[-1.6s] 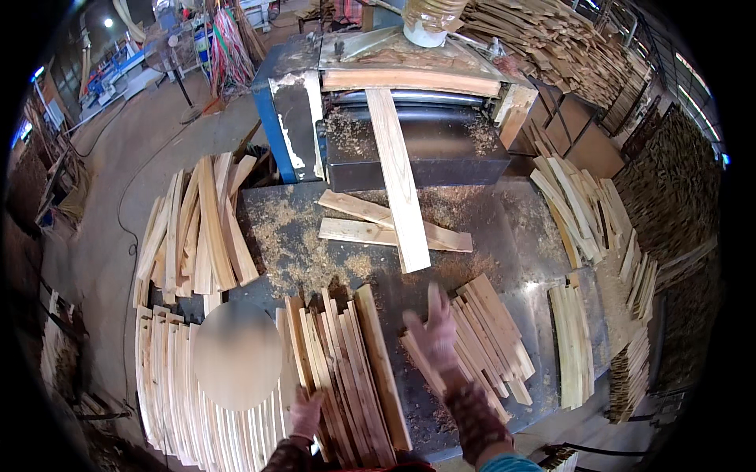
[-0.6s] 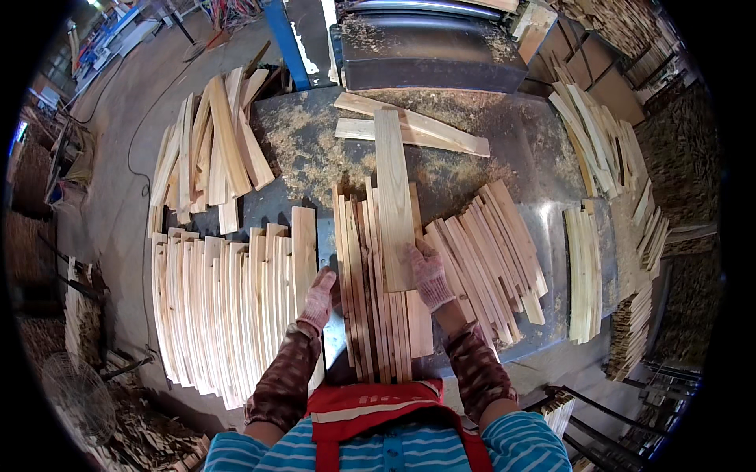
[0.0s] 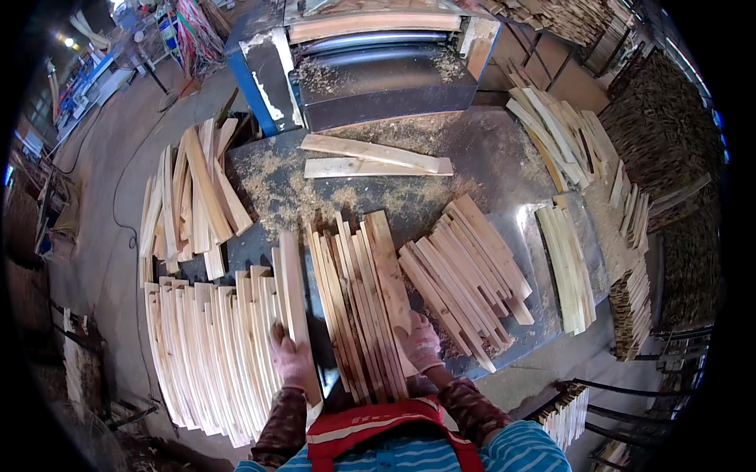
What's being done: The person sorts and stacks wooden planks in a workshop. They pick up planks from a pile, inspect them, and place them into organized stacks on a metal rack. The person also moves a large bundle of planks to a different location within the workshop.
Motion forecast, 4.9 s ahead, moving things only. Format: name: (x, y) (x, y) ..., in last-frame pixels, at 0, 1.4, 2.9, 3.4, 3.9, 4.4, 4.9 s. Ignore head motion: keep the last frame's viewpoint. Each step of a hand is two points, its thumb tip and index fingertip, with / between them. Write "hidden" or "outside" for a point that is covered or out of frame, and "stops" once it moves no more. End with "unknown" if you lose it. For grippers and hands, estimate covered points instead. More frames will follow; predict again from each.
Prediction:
long knotty plank: (377, 152) (355, 155) (325, 305) (368, 304) (347, 290) (454, 258) (486, 270)
long tan plank: (364, 169) (348, 178) (392, 239) (557, 115) (538, 113) stops
bundle of long planks: (358, 309) (371, 289) stops
left hand: (303, 344)/(290, 334) (354, 317)/(323, 307) (347, 319)/(355, 303) (377, 306)/(381, 297) (353, 327)/(363, 311) (430, 333)/(433, 307) (441, 322)/(447, 321)
right hand: (395, 328)/(410, 318) (412, 188)/(417, 173) (437, 350)/(439, 342) (593, 174)/(595, 172) (516, 287)/(512, 287) (486, 281)/(483, 264) (491, 257)/(480, 255)

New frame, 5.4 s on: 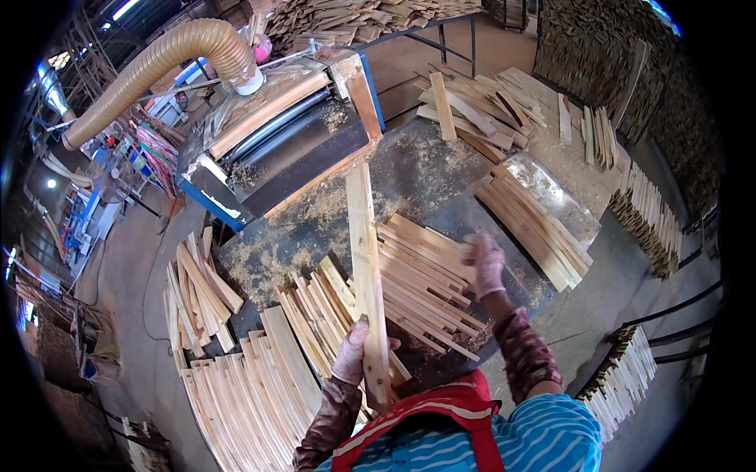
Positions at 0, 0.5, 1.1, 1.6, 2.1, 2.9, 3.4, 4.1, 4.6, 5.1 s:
long knotty plank: (367, 281) (386, 276) (382, 280) (392, 281) (370, 281) (434, 297) (480, 243) (446, 185) (381, 311) (358, 320)
bundle of long planks: (331, 319) (331, 319) (331, 319) (331, 319) (331, 319) (331, 319) (331, 319) (331, 319) (327, 329) (346, 336)
bundle of short planks: (425, 281) (425, 281) (425, 281) (425, 281) (425, 281) (425, 281) (419, 273) (422, 217) stops
left hand: (362, 320)/(383, 326) (387, 311)/(389, 305) (375, 328)/(389, 332) (382, 317)/(399, 325) (374, 289)/(394, 278) (438, 300)/(455, 306) (423, 311)/(408, 308) (410, 287)/(404, 281) (370, 326)/(366, 323) (342, 358)/(332, 358)
right hand: (478, 234)/(471, 238) (451, 281)/(452, 278) (386, 270)/(395, 277) (418, 256)/(418, 269) (501, 247)/(502, 250) (447, 282)/(430, 250) (478, 250)/(484, 253) (452, 205)/(458, 203) (382, 324)/(380, 325) (370, 360)/(387, 331)

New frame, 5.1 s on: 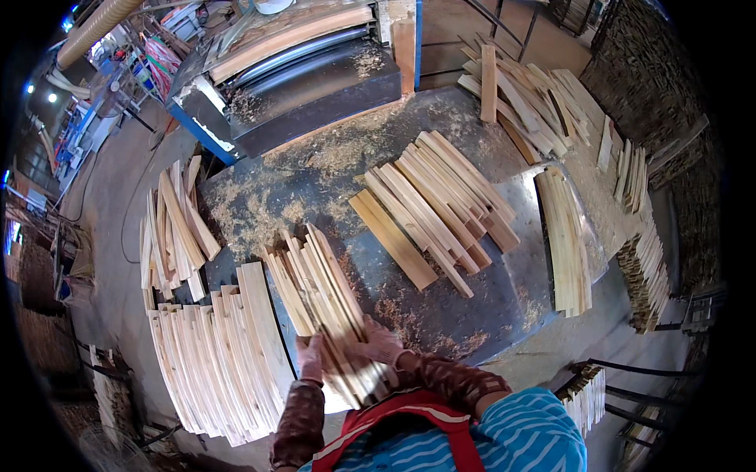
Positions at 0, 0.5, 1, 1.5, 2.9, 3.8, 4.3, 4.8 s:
long knotty plank: (343, 295) (376, 305) hidden hidden hidden hidden hidden hidden
bundle of long planks: (327, 313) (347, 308) (358, 291) stops
short yellowish plank: (392, 240) (387, 231) (376, 244) (280, 343) (269, 311) hidden hidden hidden
short tan plank: hidden hidden hidden (390, 220) (400, 232) (294, 310) (277, 319) (277, 319)
short pinkish plank: hidden hidden hidden hidden hidden hidden (411, 206) (398, 218)
short pink and tan plank: hidden hidden hidden hidden hidden (401, 224) (420, 245) (420, 245)
left hand: (317, 331)/(307, 327) (325, 326)/(308, 321) (379, 277)/(379, 267) (289, 367)/(285, 367) (302, 305)/(296, 294) (305, 330)/(303, 326) (305, 330)/(306, 327) (329, 305)/(316, 290)
right hand: (347, 344)/(371, 313) (412, 280)/(424, 258) (417, 272)/(426, 258) (422, 291)/(432, 260) (416, 271)/(405, 273) (431, 281)/(441, 258) (433, 250)/(438, 238) (407, 261)/(420, 249)

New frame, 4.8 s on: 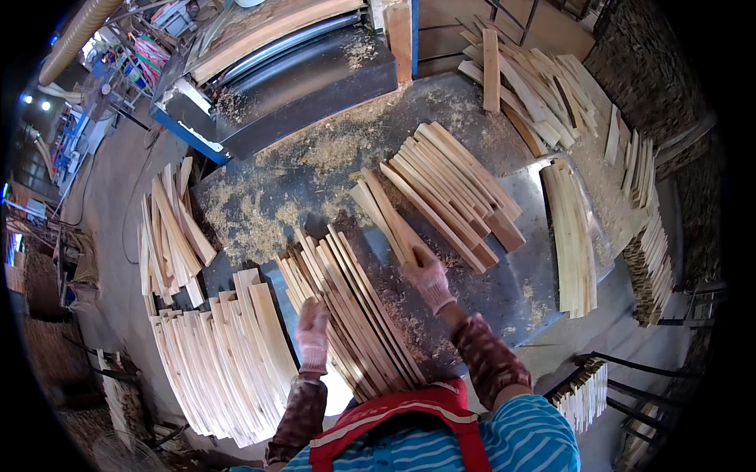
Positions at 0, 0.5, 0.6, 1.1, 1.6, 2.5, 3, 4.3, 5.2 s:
bundle of long planks: (350, 313) (350, 313) (350, 313) (350, 313) (350, 313) (350, 313) (350, 313) (350, 313) (368, 299)
short pinkish plank: (390, 218) (341, 267) (338, 266) (309, 252) (282, 345) hidden hidden hidden hidden
short light brown plank: (408, 236) (385, 248) (384, 248) (341, 282) hidden hidden hidden hidden hidden
short pink and tan plank: (369, 209) (369, 209) (369, 209) (369, 209) (403, 244) (285, 338) (292, 350) hidden hidden
pale pinkish plank: hidden hidden hidden hidden hidden (421, 212) (407, 224) (294, 293) (332, 309)
short golden plank: hidden hidden hidden hidden hidden hidden hidden (413, 219) (398, 204)
left hand: (323, 314)/(309, 298) (353, 294)/(360, 283) (350, 292)/(361, 283) (335, 303)/(343, 288) (291, 374)/(267, 357) (300, 345)/(262, 331) (292, 368)/(270, 362) (302, 324)/(306, 308) (345, 335)/(334, 324)
right hand: (401, 265)/(415, 249) (416, 287)/(402, 282) (414, 290)/(401, 283) (387, 290)/(393, 274) (428, 267)/(409, 270) (452, 267)/(472, 245) (434, 283)/(448, 255) (443, 272)/(457, 247) (422, 260)/(434, 233)

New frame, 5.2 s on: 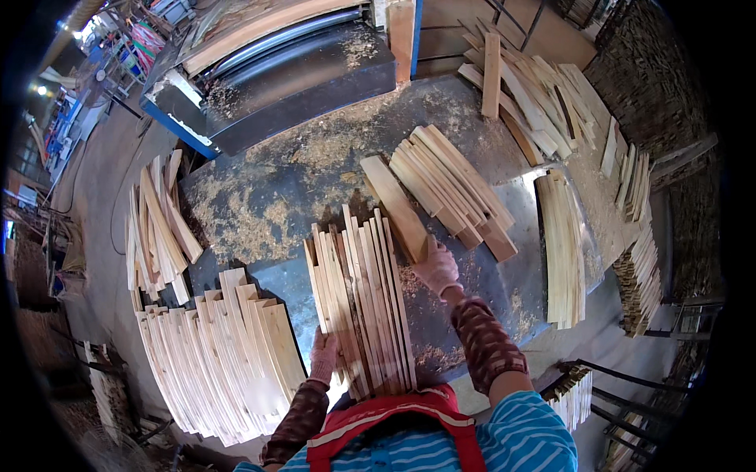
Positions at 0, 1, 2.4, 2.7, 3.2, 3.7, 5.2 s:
short golden plank: (396, 209) (398, 219) (298, 305) (288, 351) (292, 340) (292, 340) hidden
short orange-tan plank: hidden hidden (411, 204) (411, 205) (388, 193) (320, 242) hidden
short brownish plank: hidden hidden hidden (395, 209) (377, 221) (352, 239) (404, 323)
left hand: (334, 336)/(322, 324) (345, 319)/(331, 302) (281, 323)/(283, 313) (291, 375)/(280, 371) (282, 351)/(258, 341) (352, 277)/(357, 272) (336, 322)/(309, 311)
right hand: (415, 265)/(429, 239) (404, 272)/(419, 246) (430, 258)/(446, 230) (448, 218)/(447, 224) (398, 240)/(414, 214) (360, 316)/(362, 280) (419, 325)/(417, 318)

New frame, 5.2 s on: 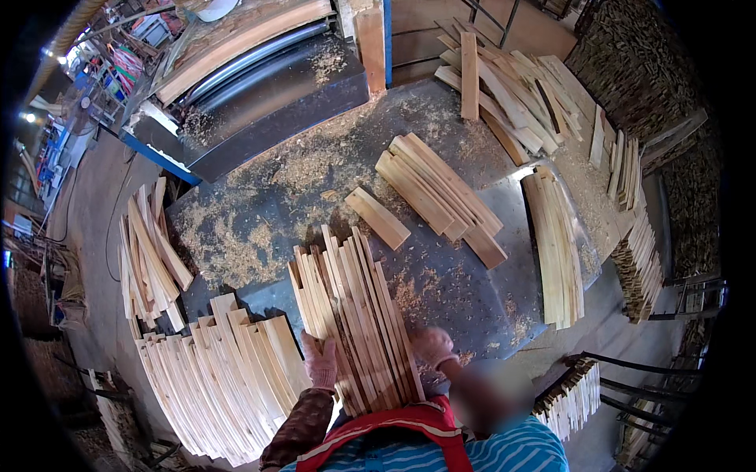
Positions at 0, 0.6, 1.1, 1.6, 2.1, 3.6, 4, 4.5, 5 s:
bundle of long planks: (352, 321) (356, 321) (356, 321) (356, 321) (356, 321) (360, 322) (359, 320) (369, 319) (369, 319)
very short plank: (377, 218) (374, 203) (304, 298) hidden hidden hidden hidden hidden hidden
short beige plank: hidden hidden (416, 193) (402, 211) (347, 258) hidden hidden hidden hidden
short knotty plank: hidden hidden hidden (375, 179) (399, 209) (412, 336) (422, 332) (435, 335) (435, 335)
pale yellow plank: hidden hidden hidden hidden hidden (431, 199) (431, 199) (437, 181) (416, 200)
left hand: (329, 341)/(302, 331) (337, 334)/(303, 319) (304, 298)/(303, 294) (315, 334)/(306, 325) (333, 299)/(328, 277) (327, 335)/(301, 325) (321, 343)/(319, 342) (339, 345)/(333, 343) (325, 349)/(321, 344)
right hand: (414, 338)/(412, 331) (396, 250)/(398, 234) (444, 224)/(456, 206) (419, 264)/(431, 237) (374, 314)/(382, 282) (419, 377)/(420, 362) (433, 385)/(433, 358) (451, 216)/(467, 200) (436, 261)/(454, 226)

